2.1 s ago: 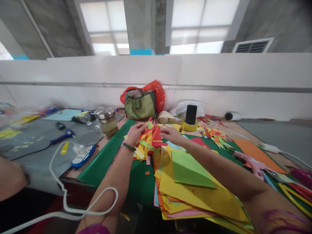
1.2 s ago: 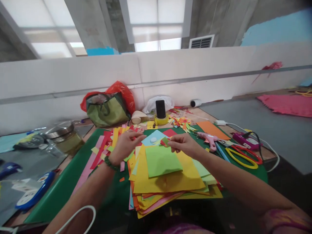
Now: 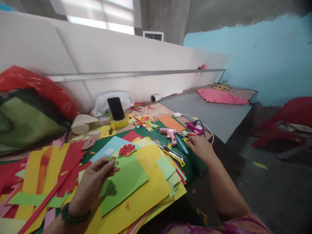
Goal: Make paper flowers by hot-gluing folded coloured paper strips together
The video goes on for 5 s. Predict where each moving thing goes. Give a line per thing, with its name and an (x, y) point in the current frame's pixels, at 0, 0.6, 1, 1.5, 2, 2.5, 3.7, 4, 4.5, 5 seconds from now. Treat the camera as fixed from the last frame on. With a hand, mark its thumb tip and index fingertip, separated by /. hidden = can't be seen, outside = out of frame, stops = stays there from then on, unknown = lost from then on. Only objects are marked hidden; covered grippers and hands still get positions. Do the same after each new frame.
small green paper piece: (116, 162) (116, 160) (115, 164) (117, 167) (121, 168) (123, 172) (123, 178) (125, 181) (124, 180) (125, 177)
yellow utility knife: (173, 154) (181, 146) (154, 186) (153, 185) (149, 183) (151, 183) (149, 187) (151, 188) (149, 190) (145, 188)
left hand: (117, 161)/(114, 160) (118, 158)/(115, 163) (115, 160)/(114, 167) (114, 163)/(117, 171) (119, 167)/(122, 173) (120, 170)/(123, 176) (124, 176)/(118, 186) (126, 181)/(119, 190) (126, 180)/(126, 179) (124, 172)/(128, 174)
right hand: (188, 142)/(187, 143) (176, 155)/(180, 159) (153, 200)/(163, 202) (151, 198)/(163, 200) (146, 194)/(155, 198) (149, 194)/(158, 197) (149, 195)/(156, 199) (153, 197)/(162, 200) (150, 199)/(162, 201) (147, 196)/(157, 199)

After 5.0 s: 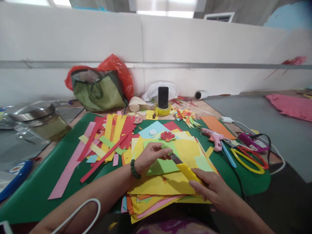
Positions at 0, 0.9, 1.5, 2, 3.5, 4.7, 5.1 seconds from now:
small green paper piece: (170, 154) (171, 157) (171, 157) (170, 156) (164, 143) (160, 136) (162, 136)
yellow utility knife: (187, 172) (191, 176) (197, 170) (190, 175) (203, 148) stops
left hand: (173, 150)/(172, 154) (175, 156)/(172, 160) (175, 156)/(169, 155) (174, 154)/(170, 158) (166, 142)/(159, 144) (160, 134)/(155, 137) (152, 131)/(152, 129)
right hand: (188, 179)/(193, 187) (194, 185)/(202, 195) (199, 178)/(207, 189) (191, 182)/(198, 191) (162, 142)/(168, 144) (163, 137)/(165, 137) (163, 138)/(165, 138)

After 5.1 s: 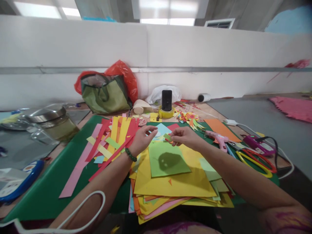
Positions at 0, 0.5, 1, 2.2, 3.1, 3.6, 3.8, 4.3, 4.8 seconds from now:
small green paper piece: (168, 138) (167, 143) (168, 143) (171, 147) (169, 149) (170, 150) (170, 150) (173, 152) (174, 152)
left hand: (158, 132)/(157, 130) (170, 143)/(165, 143) (169, 144)/(168, 141) (174, 145)/(170, 148) (175, 150)/(168, 153) (175, 151)/(168, 154) (176, 152)/(167, 155) stops
right hand: (169, 140)/(171, 140) (167, 142)/(168, 141) (167, 141)/(170, 141) (169, 143)/(172, 148) (166, 148)/(174, 153) (168, 149)/(175, 154) (168, 149)/(175, 155) (169, 151)/(175, 156) (201, 152)/(201, 156)

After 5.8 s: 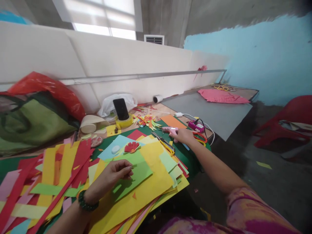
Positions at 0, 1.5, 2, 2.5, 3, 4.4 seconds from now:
small green paper piece: (134, 166) (133, 168) (134, 164) (127, 162) (131, 166) (131, 170)
scissors with yellow and red handles: (199, 138) (199, 138) (192, 140) (213, 156) hidden (168, 190)
pink hot glue gun: (172, 131) (167, 121) (167, 124) stops
left hand: (136, 167)/(131, 172) (134, 168)/(131, 173) (134, 166)/(132, 168) (129, 163)/(127, 164) (131, 169)/(131, 168) (134, 170)/(132, 172)
right hand: (171, 134)/(177, 138) (170, 124)/(174, 125) (196, 142)/(195, 138) (212, 155)/(212, 147) unknown

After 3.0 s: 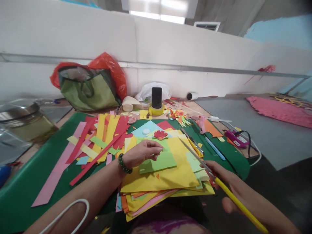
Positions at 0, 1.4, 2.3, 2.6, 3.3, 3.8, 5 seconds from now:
small green paper piece: (163, 149) (163, 152) (170, 163) (170, 161) (163, 150) stops
scissors with yellow and red handles: hidden (202, 185) (184, 164) (184, 161) (202, 182) (200, 182) (205, 184)
left hand: (165, 151)/(161, 151) (167, 153)/(162, 154) (174, 164)/(169, 164) (173, 159)/(167, 163) (169, 153)/(162, 156) stops

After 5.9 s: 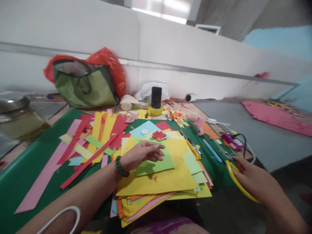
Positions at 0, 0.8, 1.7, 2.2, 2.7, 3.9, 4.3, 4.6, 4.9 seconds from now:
small green paper piece: (162, 150) (157, 153) (155, 142) (155, 143) (156, 142) (160, 151) stops
scissors with yellow and red handles: (235, 170) (225, 154) (233, 151) stops
pink hot glue gun: (199, 124) (199, 124) (199, 124) (199, 124) (199, 124) (199, 122) (204, 120) (179, 133) (176, 134)
left hand: (162, 146)/(163, 150) (160, 142)/(155, 155) (160, 144)/(156, 150) (160, 143)/(155, 148) (160, 141)/(156, 146) (158, 150)/(157, 155) stops
right hand: (227, 164)/(227, 158) (216, 146)/(214, 145) (156, 137)/(156, 138) (154, 143)/(155, 138) (157, 143)/(156, 135) (196, 127)/(198, 130) (194, 127)/(198, 131) (177, 137)/(182, 142) (176, 138)/(179, 142)

